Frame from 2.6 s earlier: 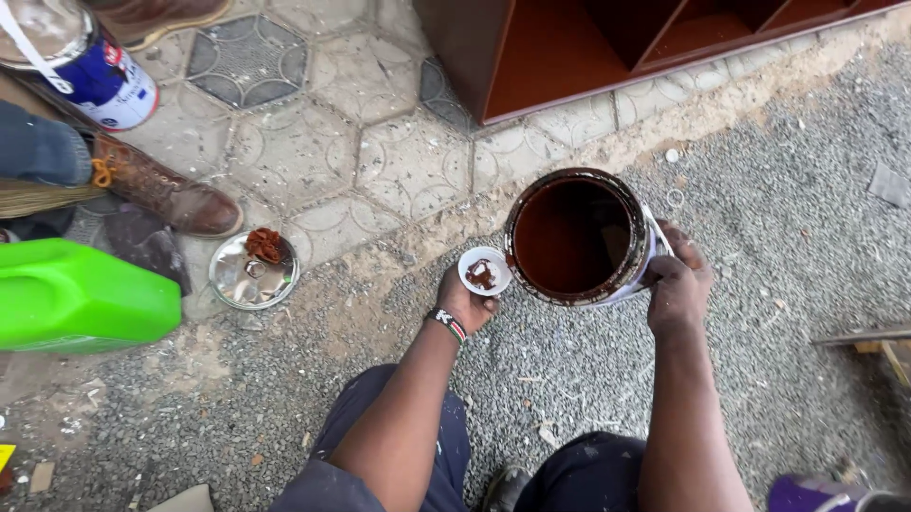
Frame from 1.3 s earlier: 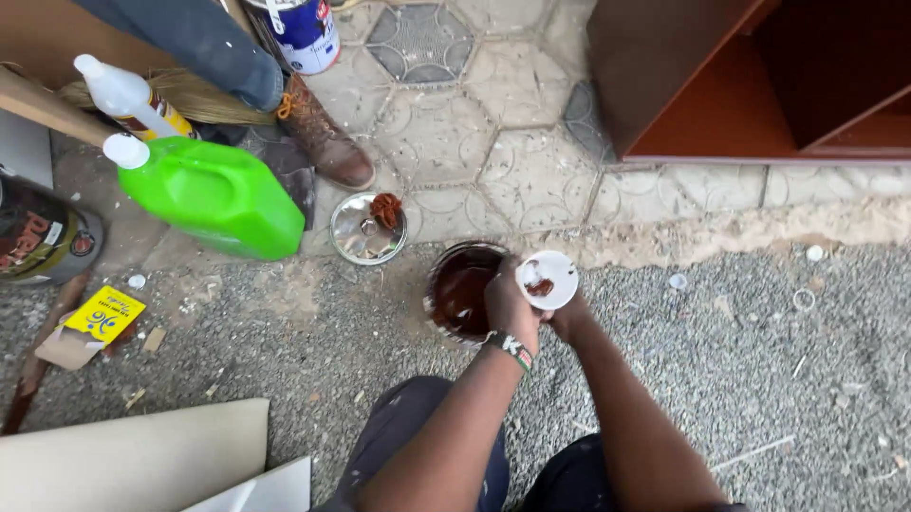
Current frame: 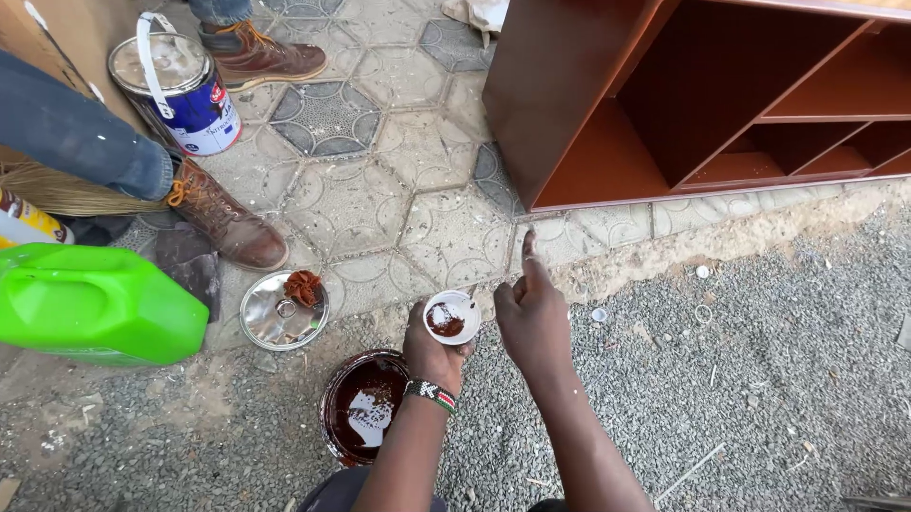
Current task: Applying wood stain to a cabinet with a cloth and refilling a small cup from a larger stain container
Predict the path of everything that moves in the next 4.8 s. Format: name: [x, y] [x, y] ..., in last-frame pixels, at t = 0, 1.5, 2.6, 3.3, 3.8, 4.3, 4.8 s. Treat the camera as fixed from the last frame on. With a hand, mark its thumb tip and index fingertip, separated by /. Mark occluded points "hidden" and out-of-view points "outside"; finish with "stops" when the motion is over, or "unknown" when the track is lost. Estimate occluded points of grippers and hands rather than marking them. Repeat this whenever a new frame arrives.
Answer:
small white plastic cup: [451, 317] [484, 312] [472, 325] [494, 316] [503, 310] [513, 312] [449, 314]
left hand: [427, 297]/[444, 303] [442, 336]/[434, 312] [447, 304]/[463, 320] [463, 306]/[479, 325] [467, 314]/[480, 319] [484, 313]/[493, 330] [441, 307]/[456, 320]
right hand: [509, 288]/[533, 241] [512, 312]/[498, 312] [481, 356]/[488, 293] [487, 351]/[482, 302] [498, 345]/[496, 304] [500, 351]/[497, 306] [442, 354]/[440, 312]

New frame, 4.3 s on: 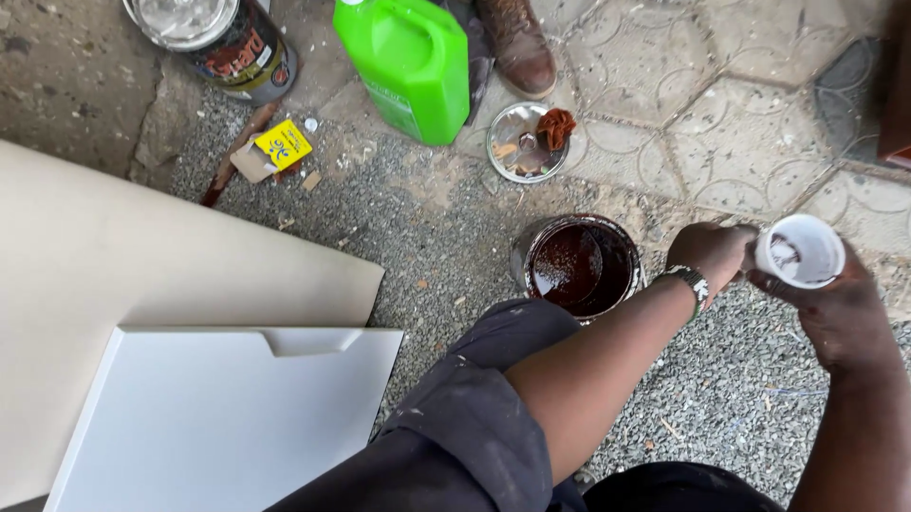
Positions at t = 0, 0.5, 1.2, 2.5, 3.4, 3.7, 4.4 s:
small white plastic cup: [800, 252] [718, 215] [429, 279] [737, 229] [817, 324] [817, 319] [809, 320]
small thin stirring stick: hidden hidden hidden [761, 277] outside outside outside
left hand: [753, 236]/[748, 260] [701, 206]/[706, 229] [432, 283]/[428, 280] [745, 194]/[743, 214] [844, 298]/[823, 309] [834, 295]/[826, 305] [820, 295]/[825, 301]
right hand: [748, 284]/[778, 236] [681, 251]/[706, 207] [382, 234]/[364, 234] [787, 278]/[795, 248] outside outside outside

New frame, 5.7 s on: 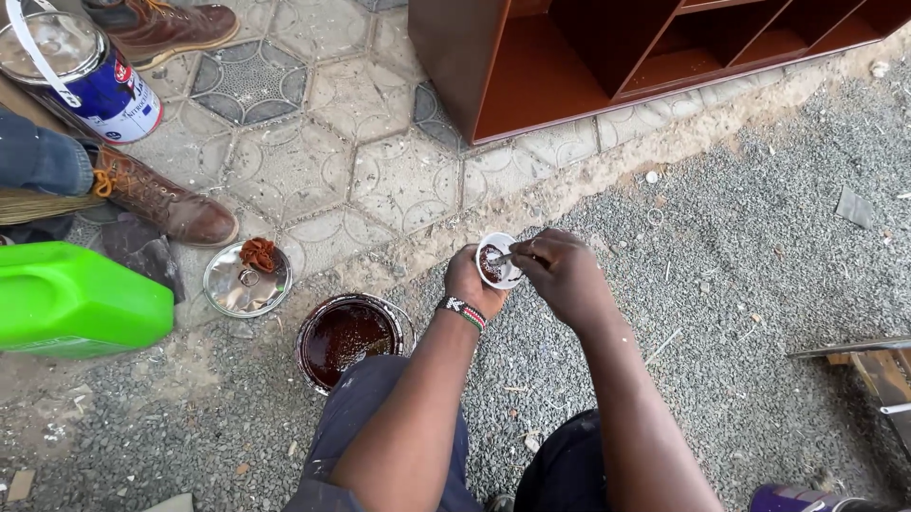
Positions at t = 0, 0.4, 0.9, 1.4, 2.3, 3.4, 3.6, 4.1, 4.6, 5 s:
small thin stirring stick: [504, 257] [517, 263] [529, 263] [528, 257] [531, 266] [527, 267] [529, 272] [522, 282] hidden hidden
left hand: [487, 248]/[497, 246] [489, 252]/[498, 249] [493, 252]/[506, 248] [497, 255]/[509, 251] [499, 261]/[510, 259] [498, 256]/[508, 255] [497, 258]/[508, 259] [500, 260]/[507, 261] [493, 263]/[497, 265] [488, 262]/[494, 263]
right hand: [516, 257]/[516, 255] [498, 262]/[501, 264] [508, 262]/[515, 266] [508, 252]/[509, 259] [515, 268]/[519, 273] [522, 270]/[522, 271] [514, 274]/[515, 276] [509, 286]/[512, 290] [509, 285]/[509, 292] [503, 283]/[501, 288]

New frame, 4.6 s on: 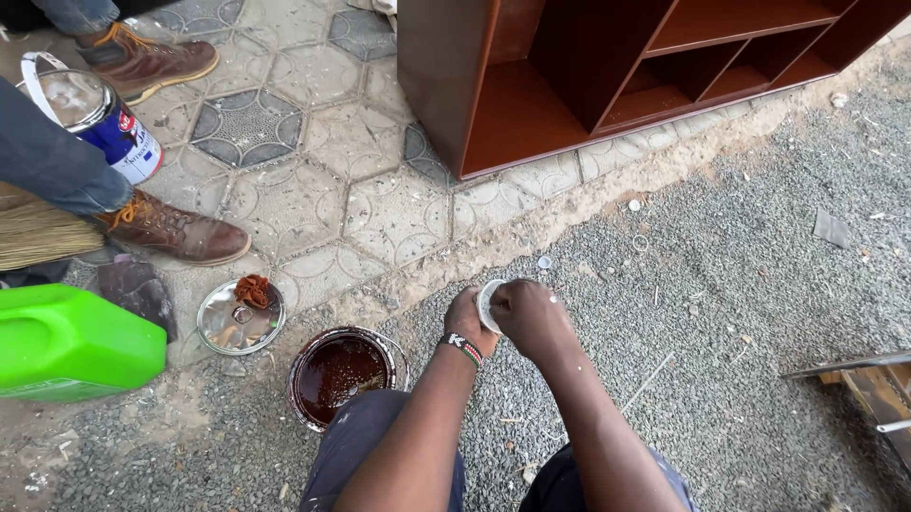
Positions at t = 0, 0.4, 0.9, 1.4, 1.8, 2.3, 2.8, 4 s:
small white plastic cup: [492, 304] [489, 301] [492, 302] [497, 306] [496, 306] [495, 305] [501, 308] [506, 353]
small thin stirring stick: hidden hidden hidden [502, 309] [505, 310] [508, 310] [511, 311] [500, 349]
left hand: [484, 290]/[489, 292] [480, 289]/[486, 290] [481, 291]/[489, 289] [482, 293]/[492, 293] [481, 294]/[491, 293] [482, 292]/[491, 291] [485, 289]/[491, 291] [493, 328]/[495, 328]
right hand: [499, 310]/[500, 317] [493, 308]/[492, 313] [496, 310]/[496, 314] [508, 308]/[505, 311] [497, 309]/[498, 312] [502, 315]/[500, 319] [521, 309]/[516, 310] [510, 353]/[514, 357]

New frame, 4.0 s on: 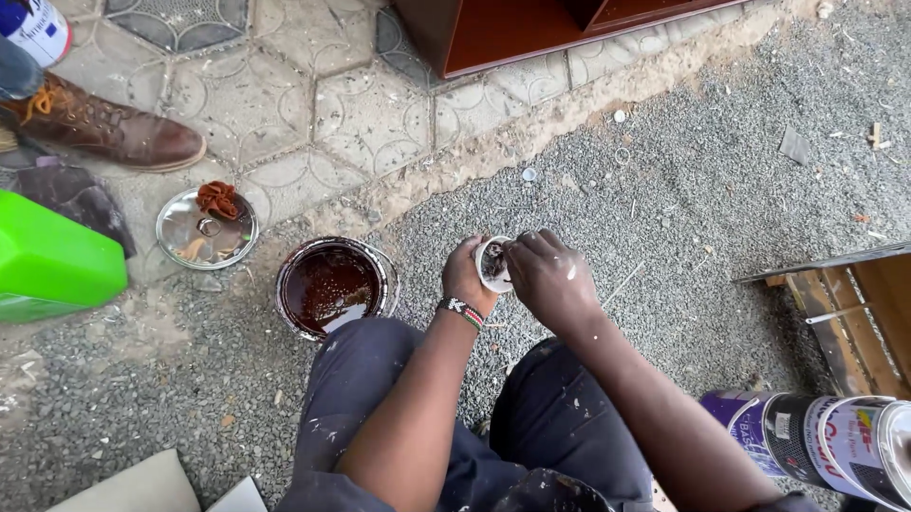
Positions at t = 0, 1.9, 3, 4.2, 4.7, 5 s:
large can of brown wood stain: [332, 287] [332, 287] [400, 250] [527, 147] [530, 126] [543, 125]
small white plastic cup: [497, 265] [350, 223] [369, 216] [411, 213] [425, 218] [435, 214]
left hand: [483, 240]/[486, 240] [333, 213]/[342, 211] [345, 205]/[349, 207] [396, 194]/[408, 197] [408, 185]/[422, 180] [405, 191]/[405, 193]
right hand: [510, 261]/[513, 265] [397, 299]/[389, 292] [452, 257]/[461, 248] [598, 188]/[611, 131] [604, 179]/[615, 117] [614, 176]/[623, 112]

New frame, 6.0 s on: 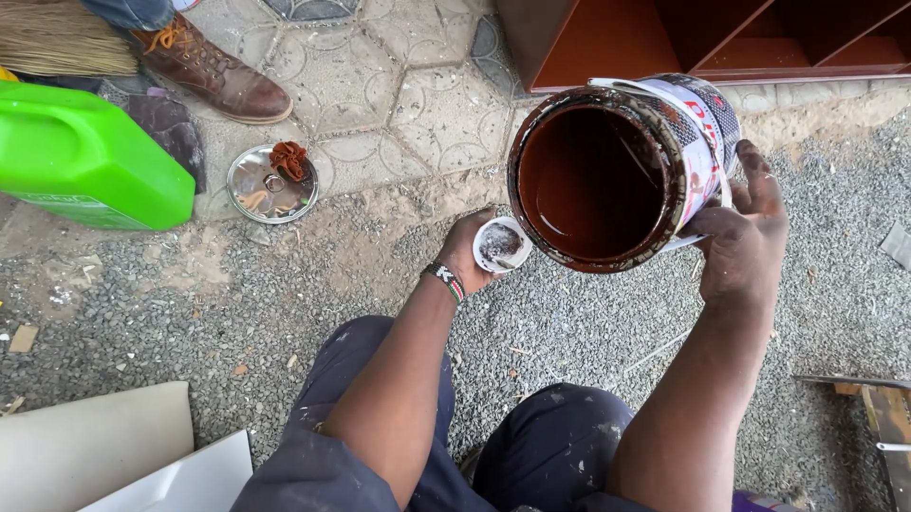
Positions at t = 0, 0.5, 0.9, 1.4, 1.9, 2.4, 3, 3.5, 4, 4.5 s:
large can of brown wood stain: [622, 171] [615, 170] [615, 169] [617, 168] [618, 167] [620, 167] [621, 166] [620, 168] [613, 168] [600, 178]
right hand: [705, 234]/[744, 150] [697, 233]/[734, 140] [693, 228]/[733, 136] [693, 223]/[735, 132] [696, 224]/[737, 132] [700, 224]/[741, 129] [702, 223]/[743, 128] [696, 221]/[736, 131] [691, 220]/[727, 129] [681, 229]/[709, 157]

